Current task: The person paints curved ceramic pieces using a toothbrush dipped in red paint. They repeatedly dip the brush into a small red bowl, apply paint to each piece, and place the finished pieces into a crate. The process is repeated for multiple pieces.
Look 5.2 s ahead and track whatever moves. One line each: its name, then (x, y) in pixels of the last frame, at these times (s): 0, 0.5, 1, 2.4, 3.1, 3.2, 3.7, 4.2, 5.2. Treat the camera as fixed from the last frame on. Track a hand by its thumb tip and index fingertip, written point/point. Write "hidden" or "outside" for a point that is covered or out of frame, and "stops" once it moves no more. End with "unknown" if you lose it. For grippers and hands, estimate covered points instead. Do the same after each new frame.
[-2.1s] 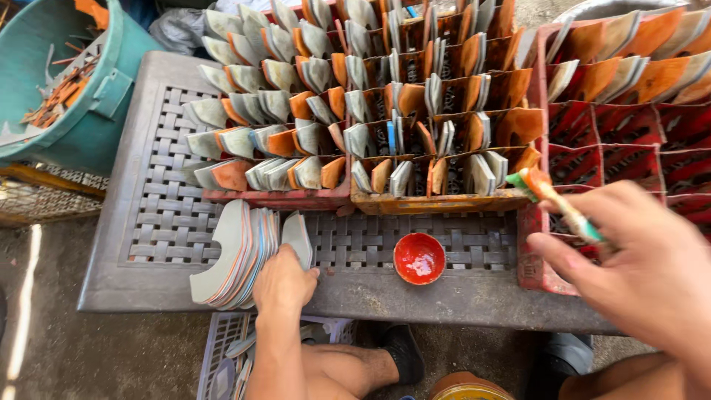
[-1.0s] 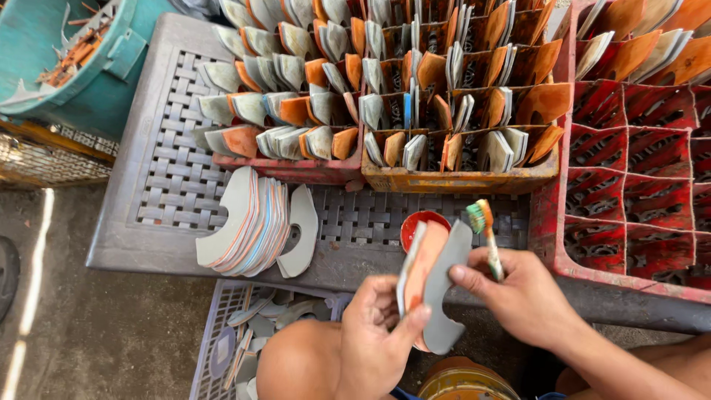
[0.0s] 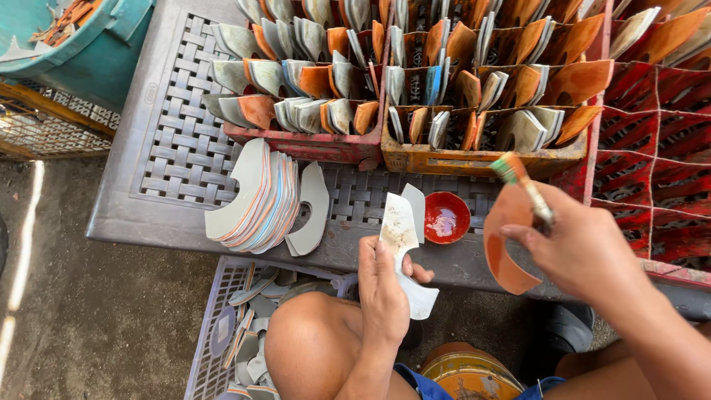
green and white toothbrush: (533, 198) (515, 231) (549, 213) (462, 218) (457, 254) (465, 267) (490, 215) (491, 200) (492, 192)
bunch of grey curved pieces: (399, 251) (446, 233) (495, 254) (354, 235) (345, 236) (347, 235) (400, 224) (413, 227) (416, 226)
orange curved piece: (499, 242) (481, 220) stops
left hand: (383, 245)/(400, 248) (441, 266)/(439, 260) (523, 308)/(490, 259) (357, 267)/(346, 256) (352, 266)/(339, 251) (353, 266)/(341, 250) (395, 256)/(404, 253) (410, 264)/(420, 257) (409, 269)/(415, 255)
right hand: (505, 228)/(523, 194) (481, 248)/(491, 188) (511, 228)/(502, 186) (489, 241)/(488, 231) (477, 269)/(479, 262) (488, 271)/(488, 273) (510, 237)/(500, 199) (496, 239)/(480, 206) (518, 226)/(505, 192)

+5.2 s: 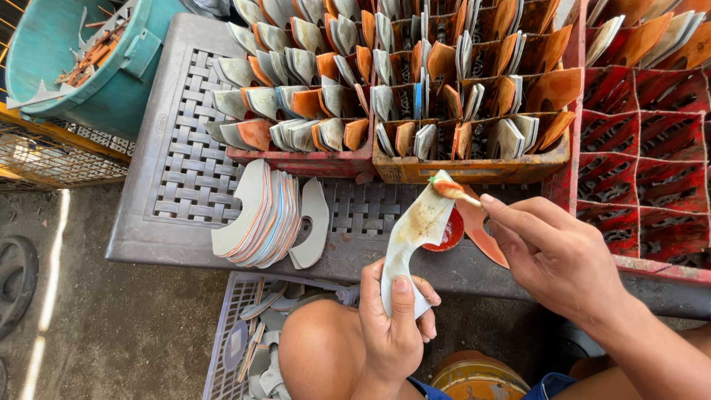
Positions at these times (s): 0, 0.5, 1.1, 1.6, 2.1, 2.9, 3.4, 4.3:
green and white toothbrush: (478, 203) (465, 240) (470, 218) (435, 274) (458, 249) (436, 299) (524, 218) hidden
bunch of grey curved pieces: (407, 238) (401, 237) (407, 240) (406, 242) (413, 253) (410, 250) (370, 227) (375, 215)
left hand: (400, 280)/(408, 266) (395, 277)/(406, 268) (400, 282)/(409, 270) (420, 320)/(407, 267) (451, 336)/(416, 274) (436, 339)/(412, 269) (338, 272)/(370, 252) (382, 254)/(360, 239)
right hand: (505, 235)/(489, 202) (512, 264)/(477, 234) (505, 245)/(484, 212) (488, 293)/(450, 262) (499, 287)/(454, 258) (500, 299)/(449, 274) (556, 234)/(531, 200) (475, 241)/(481, 232)

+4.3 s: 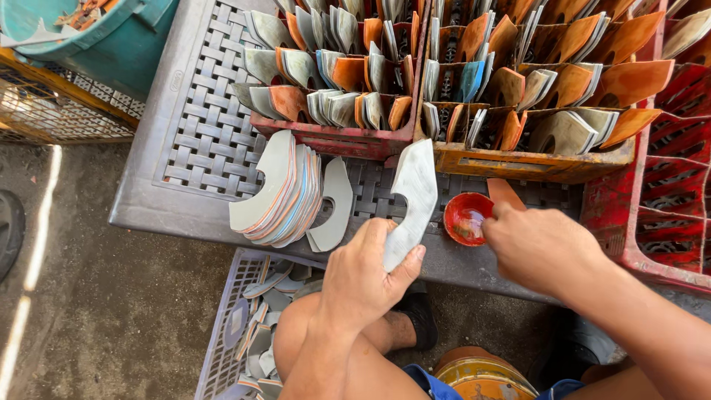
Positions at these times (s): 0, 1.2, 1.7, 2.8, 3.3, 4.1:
green and white toothbrush: hidden (536, 242) (495, 269) (523, 213) (543, 202) (559, 196)
bunch of grey curved pieces: (417, 207) (460, 225) (471, 232) (483, 235) stops
left hand: (421, 250)/(394, 231) (452, 273)/(426, 248) (454, 279)/(433, 252) (461, 281)/(446, 253) (462, 280)/(447, 252) (463, 284)/(440, 247)
right hand: (512, 246)/(517, 236) (573, 264)/(559, 222) (547, 278)/(510, 249) (537, 255)/(522, 219) (552, 238)/(541, 204) (582, 234)/(573, 201)

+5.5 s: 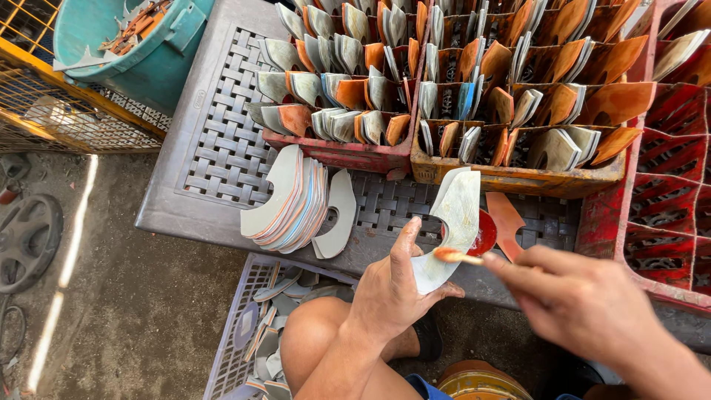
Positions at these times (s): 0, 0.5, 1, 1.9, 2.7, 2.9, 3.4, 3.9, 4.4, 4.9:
green and white toothbrush: (480, 261) (527, 250) (500, 311) (501, 237) (528, 218) (500, 264) (589, 236) (520, 204) (479, 256) (521, 216)
bunch of grey curved pieces: (459, 233) (484, 267) (477, 309) (371, 218) (363, 218) (371, 217) (411, 248) (451, 279) (448, 278) (439, 276)
left hand: (463, 297)/(411, 221) (465, 318)/(439, 230) (472, 341)/(453, 230) (401, 249)/(390, 215) (387, 242)/(382, 214) (395, 244)/(389, 215) (421, 279)/(432, 250) (451, 323)/(473, 289) (452, 328)/(467, 289) (450, 328)/(460, 287)
right hand: (517, 296)/(485, 266) (535, 323)/(535, 235) (511, 333)/(482, 275) (519, 256)/(524, 239) (541, 243)/(544, 229) (518, 278)/(522, 264) (600, 253)/(573, 234) (529, 242)/(516, 211) (507, 264)/(496, 231) (517, 250)/(510, 219)

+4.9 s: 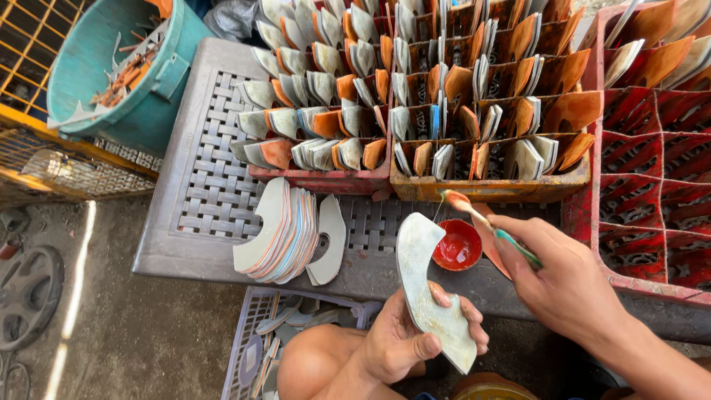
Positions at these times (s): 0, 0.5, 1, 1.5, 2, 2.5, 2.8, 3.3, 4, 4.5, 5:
green and white toothbrush: (493, 229) (460, 278) (504, 252) (496, 254) (519, 241) (496, 247) (501, 257) (507, 241) (453, 292) (491, 252) (541, 220)
bunch of grey curved pieces: (420, 293) (434, 304) (434, 266) (441, 270) (444, 266) (461, 277) (458, 283) (454, 275) (439, 260) (440, 256) (449, 263)
left hand: (433, 344)/(442, 302) (444, 356)/(456, 315) (415, 308)/(416, 272) (402, 302)/(414, 270) (411, 304)/(418, 268) (409, 304)/(425, 276) (409, 305)/(426, 278) (407, 303)/(422, 273) (422, 299)/(395, 239) (419, 299)/(403, 239) (431, 308)/(416, 248)
right hand: (493, 261)/(483, 232) (495, 280)/(475, 252) (543, 278)/(524, 248) (532, 279)/(510, 256) (539, 271)/(518, 241) (533, 266)/(512, 246) (537, 272)/(512, 247) (530, 264)/(515, 237) (487, 311)/(465, 282) (505, 273)/(496, 247) (549, 265)/(578, 186)

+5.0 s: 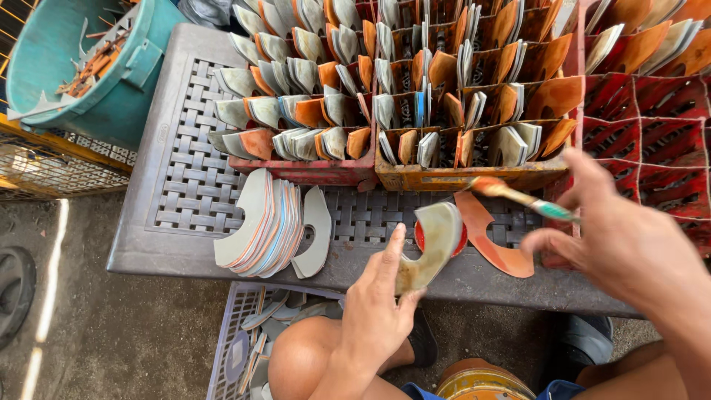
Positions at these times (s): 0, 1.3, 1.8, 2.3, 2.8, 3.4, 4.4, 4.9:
green and white toothbrush: (529, 201) outside outside (659, 77) (652, 62) (710, 124) (493, 249) (473, 263)
bunch of grey curved pieces: (437, 248) (579, 251) (646, 62) (614, 58) (615, 57) (624, 95) stops
orange curved piece: (482, 239) (482, 239) (482, 239) (482, 239) (482, 239) (482, 239) (482, 285) (420, 303)
left hand: (420, 294)/(404, 234) (549, 307)/(681, 315) (586, 272)/(610, 298) (580, 290)/(590, 308) (588, 300)/(589, 312) (431, 261)/(414, 267) (474, 324)/(450, 291) (411, 345)/(411, 339)
right hand: (537, 246)/(566, 165) (682, 371)/outside (688, 95)/outside (624, 90)/(637, 49) (629, 76)/(641, 52) (613, 163)/(636, 124) (525, 270)/(516, 246) (500, 267)/(497, 263)

